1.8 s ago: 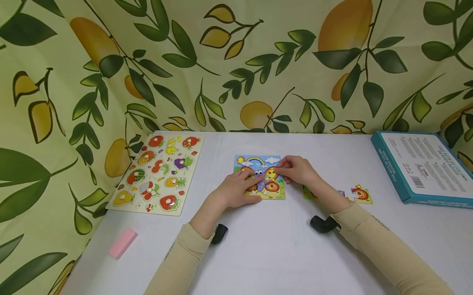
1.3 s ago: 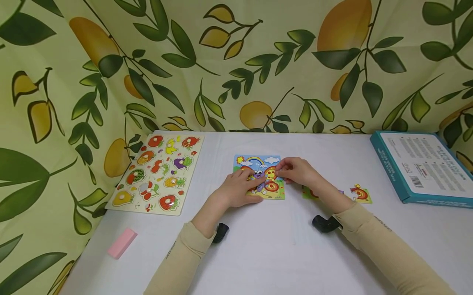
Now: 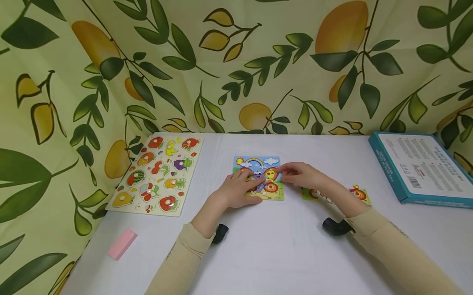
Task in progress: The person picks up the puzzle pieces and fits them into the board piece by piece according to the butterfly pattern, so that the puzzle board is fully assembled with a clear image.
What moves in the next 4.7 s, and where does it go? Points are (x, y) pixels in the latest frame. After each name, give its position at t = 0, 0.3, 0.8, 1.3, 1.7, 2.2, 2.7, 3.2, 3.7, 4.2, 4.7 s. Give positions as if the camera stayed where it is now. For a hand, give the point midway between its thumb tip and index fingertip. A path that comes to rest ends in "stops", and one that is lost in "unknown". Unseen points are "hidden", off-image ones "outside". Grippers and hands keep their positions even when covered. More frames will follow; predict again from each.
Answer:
green puzzle piece with orange wing: (310, 194) (310, 194) (311, 193) (298, 187) (256, 179) (247, 183) stops
left hand: (267, 189) (266, 188) (245, 186) stops
right hand: (283, 177) (301, 180) (317, 197) (301, 183) (264, 177) (255, 181) stops

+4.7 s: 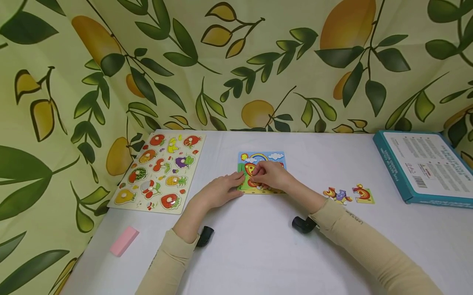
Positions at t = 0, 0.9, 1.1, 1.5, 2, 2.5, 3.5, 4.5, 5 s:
purple butterfly body puzzle piece: (337, 195) (337, 195) (337, 195) (337, 195) (337, 196) (315, 185) (263, 182) stops
left hand: (246, 186) (248, 190) (249, 189) (249, 190) (251, 191) stops
right hand: (255, 180) (254, 183) (254, 183) (288, 184) (345, 198) (324, 187) (269, 179) stops

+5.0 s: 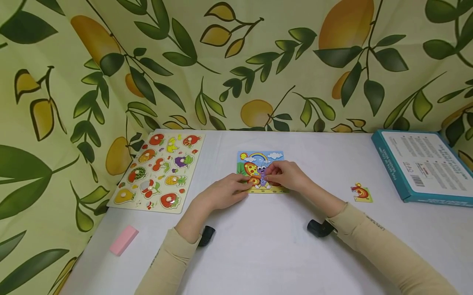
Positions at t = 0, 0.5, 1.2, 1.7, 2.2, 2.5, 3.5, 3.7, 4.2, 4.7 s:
orange wing corner puzzle piece: (362, 193) (362, 193) (362, 193) (362, 193) (362, 193) (362, 192) (302, 184) (280, 183) (277, 181) (276, 181)
left hand: (253, 191) (254, 191) (259, 192) (262, 192) (264, 192) (265, 192) (266, 192) (265, 192) (266, 192) (268, 195)
right hand: (269, 178) (270, 179) (270, 183) (270, 179) (307, 184) (359, 189) (313, 178) (293, 178) (285, 174) (282, 177)

